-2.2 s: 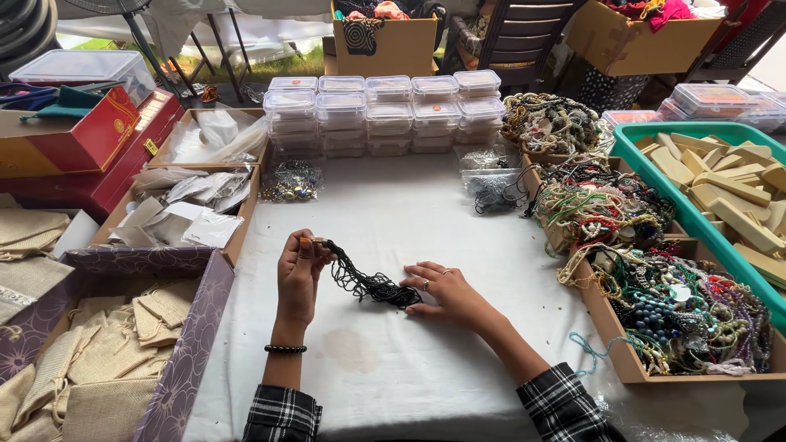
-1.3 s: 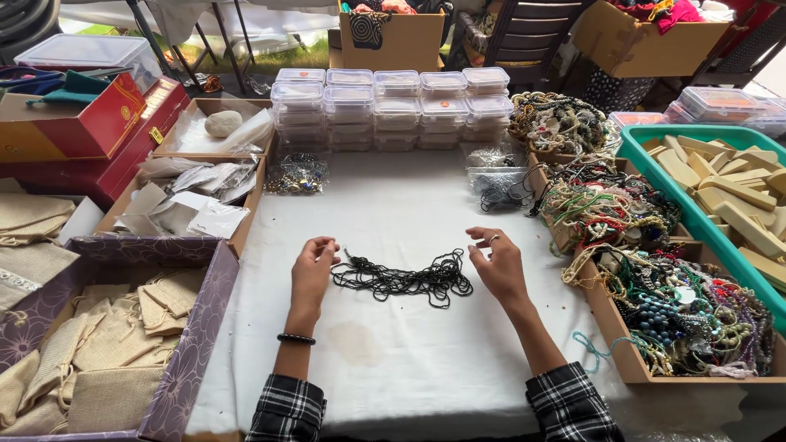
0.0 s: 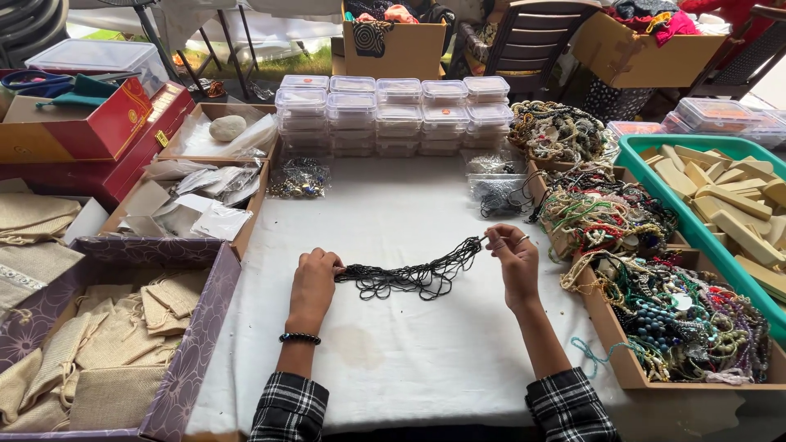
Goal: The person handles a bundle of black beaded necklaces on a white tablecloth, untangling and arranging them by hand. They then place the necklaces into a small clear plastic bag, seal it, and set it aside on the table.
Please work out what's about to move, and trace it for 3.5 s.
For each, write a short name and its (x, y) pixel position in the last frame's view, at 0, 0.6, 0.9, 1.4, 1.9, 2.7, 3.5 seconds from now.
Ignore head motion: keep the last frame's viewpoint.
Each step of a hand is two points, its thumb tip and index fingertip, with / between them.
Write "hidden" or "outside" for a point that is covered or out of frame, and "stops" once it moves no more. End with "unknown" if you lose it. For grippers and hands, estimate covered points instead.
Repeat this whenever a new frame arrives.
black beaded necklace bundle: (409, 275) (409, 241) (412, 248) (408, 270) (412, 275) (414, 278) (422, 281)
left hand: (339, 267)/(339, 266) (289, 235)/(287, 236) (304, 234)/(300, 236) (393, 277)/(394, 255) (410, 284)/(408, 273) (369, 262)/(367, 250) (399, 280)/(397, 270)
right hand: (492, 232)/(488, 230) (550, 222)/(549, 225) (545, 222)/(544, 223) (482, 237)/(490, 226) (420, 285)/(417, 277) (444, 260)/(442, 264) (439, 275)/(434, 269)

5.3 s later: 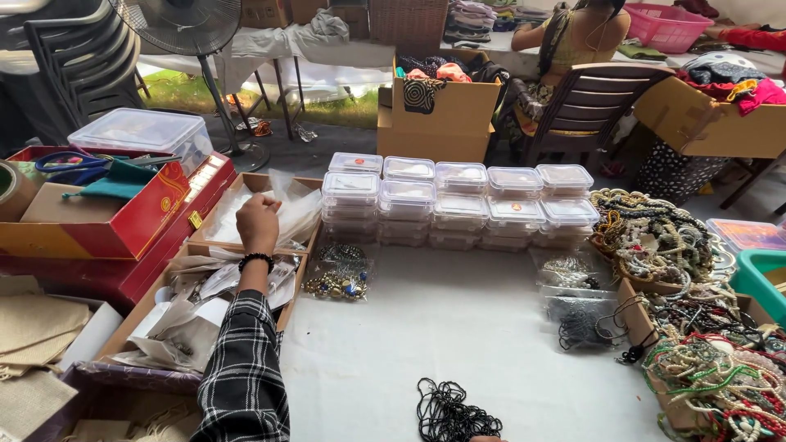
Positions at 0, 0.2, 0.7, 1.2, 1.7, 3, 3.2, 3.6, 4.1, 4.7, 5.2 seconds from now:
small clear plastic bag: (285, 203) (280, 215) (409, 304) (439, 341) (452, 309) (438, 319) (434, 312) (428, 302) (447, 321) (447, 320) (461, 327)
left hand: (276, 202)/(272, 205) (272, 194)/(271, 196) (399, 268)/(400, 264) (407, 318)/(410, 326) (450, 361)/(443, 332) (436, 333)/(427, 338) (436, 336)/(426, 339) (447, 344)/(439, 348) (454, 350)/(446, 349) (469, 363)/(458, 361) (479, 375)/(468, 372)

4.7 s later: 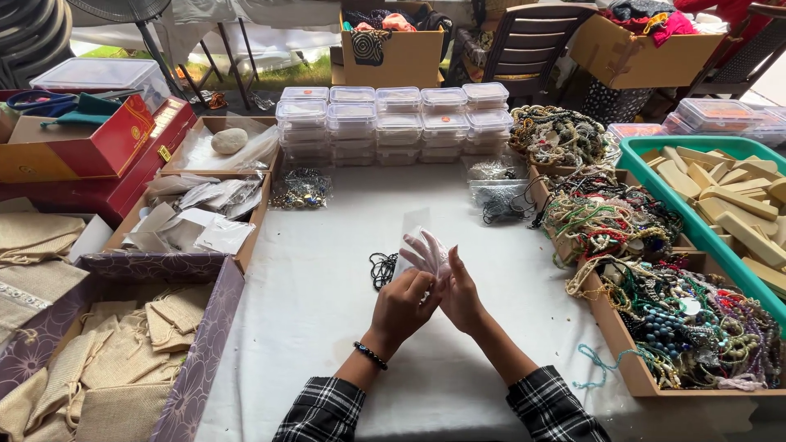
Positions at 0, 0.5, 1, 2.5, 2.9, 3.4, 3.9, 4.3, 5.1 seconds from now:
black beaded necklace bundle: (393, 275) (393, 275) (393, 275) (467, 263) (494, 240) (470, 251) (452, 283) (448, 291) (412, 267)
small clear plastic bag: (420, 249) (433, 254) (391, 245) (389, 253) (434, 292) (454, 381) (466, 366) (469, 357) (428, 309)
left hand: (441, 287)/(430, 285) (450, 296)/(441, 293) (428, 273)/(420, 269) (413, 271)/(412, 268) (392, 249)/(401, 253) (453, 324)/(454, 334) (455, 328)/(457, 327) (442, 310)/(446, 313) (405, 263)/(410, 261)
right hand: (462, 248)/(426, 234) (472, 249)/(443, 229) (442, 259)/(409, 240) (480, 256)/(474, 246) (515, 236)/(508, 233) (490, 243)/(483, 235) (474, 274)/(466, 262) (475, 274)/(460, 269) (427, 279)/(425, 256)

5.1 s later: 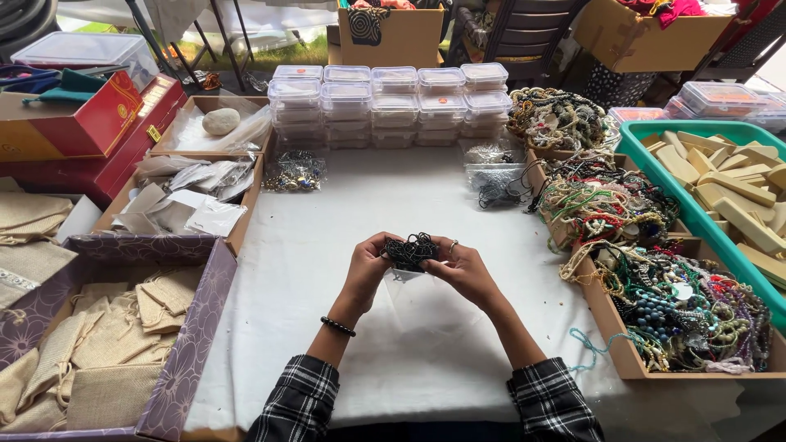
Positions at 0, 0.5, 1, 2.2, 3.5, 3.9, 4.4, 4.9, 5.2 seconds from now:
black beaded necklace bundle: (410, 252) (419, 252) (400, 259) (423, 248) (412, 258) (423, 263) (431, 267) (433, 275) (432, 281)
small clear plastic bag: (425, 295) (429, 294) (403, 285) (421, 265) (418, 281) (422, 263) (433, 265) (434, 268) (432, 278)
left hand: (403, 248)/(407, 245) (408, 249)/(410, 249) (388, 234)/(393, 238) (434, 273)/(423, 231) (427, 273)/(426, 243) (428, 272)/(406, 213) (428, 278)/(411, 241) (415, 254)/(408, 240) (421, 259)/(417, 249)
right hand: (424, 264)/(422, 240) (433, 253)/(439, 239) (412, 289)/(410, 253) (423, 267)/(430, 242) (424, 286)/(422, 263) (434, 267)/(428, 255) (441, 258)/(454, 264) (451, 264)/(473, 280) (452, 269)/(470, 279)

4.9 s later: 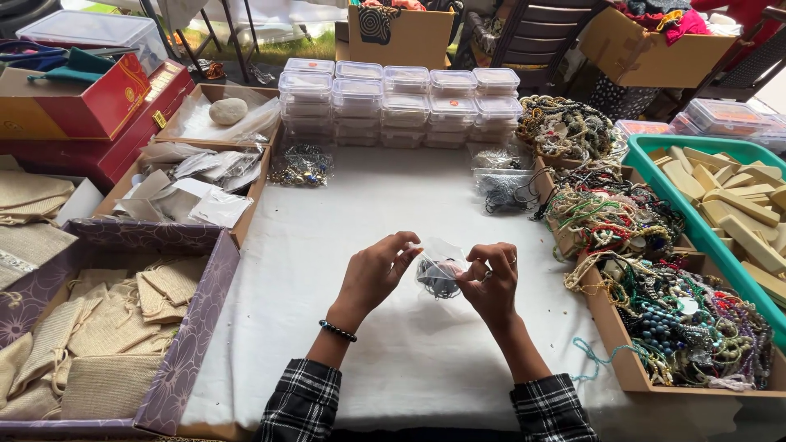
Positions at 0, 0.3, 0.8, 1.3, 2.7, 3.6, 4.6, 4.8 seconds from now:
black beaded necklace bundle: (438, 277) (437, 283) (423, 298) (433, 305) (413, 281) (428, 274) (438, 275) (439, 280)
small clear plastic bag: (440, 270) (437, 280) (428, 298) (437, 289) (416, 260) (422, 252) (428, 264) (432, 270)
left hand: (421, 255)/(415, 241) (427, 260)/(423, 251) (421, 258)/(423, 256) (419, 256)/(421, 263) (414, 252)/(414, 248) (390, 237)/(381, 232) (406, 241)/(406, 242) (411, 249)/(412, 247)
right hand: (456, 266)/(478, 284) (457, 272)/(476, 283) (428, 284)/(436, 254) (439, 283)/(457, 269) (434, 270)/(441, 250) (451, 256)/(454, 257) (450, 260)/(457, 259) (439, 270)/(450, 262)

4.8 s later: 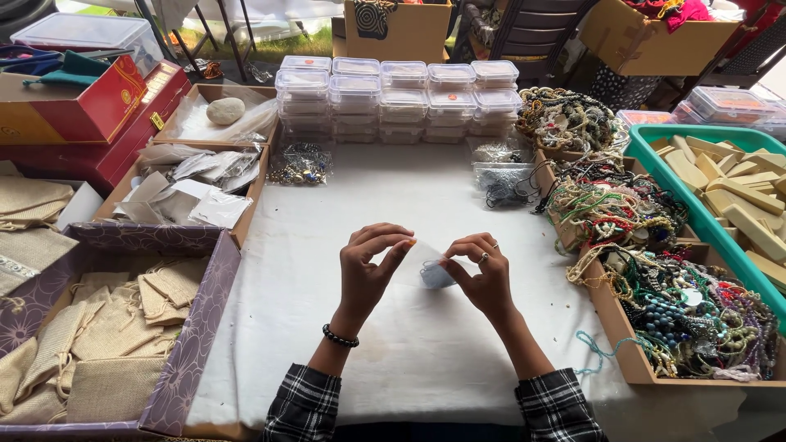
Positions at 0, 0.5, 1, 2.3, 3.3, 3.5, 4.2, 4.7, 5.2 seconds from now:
black beaded necklace bundle: (437, 274) (453, 272) (458, 265) (429, 254) (432, 246) (440, 250) (434, 257) (427, 269) (414, 298)
small clear plastic bag: (430, 264) (454, 250) (465, 249) (455, 248) (446, 230) (443, 235) (429, 221) (429, 232) (420, 265)
left hand: (408, 244)/(409, 241) (437, 281)/(421, 224) (439, 270)/(433, 266) (430, 266)/(428, 248) (416, 250)/(421, 240) (426, 258)/(425, 244) (413, 248)/(421, 245) (414, 247)/(426, 251) (407, 264)/(396, 261)
right hand: (438, 264)/(448, 256) (483, 238)/(486, 237) (497, 235)/(497, 230) (473, 242)/(464, 228) (452, 253)/(441, 236) (441, 262)/(441, 246) (457, 254)/(450, 244) (450, 261)/(447, 256) (448, 255)/(451, 247)

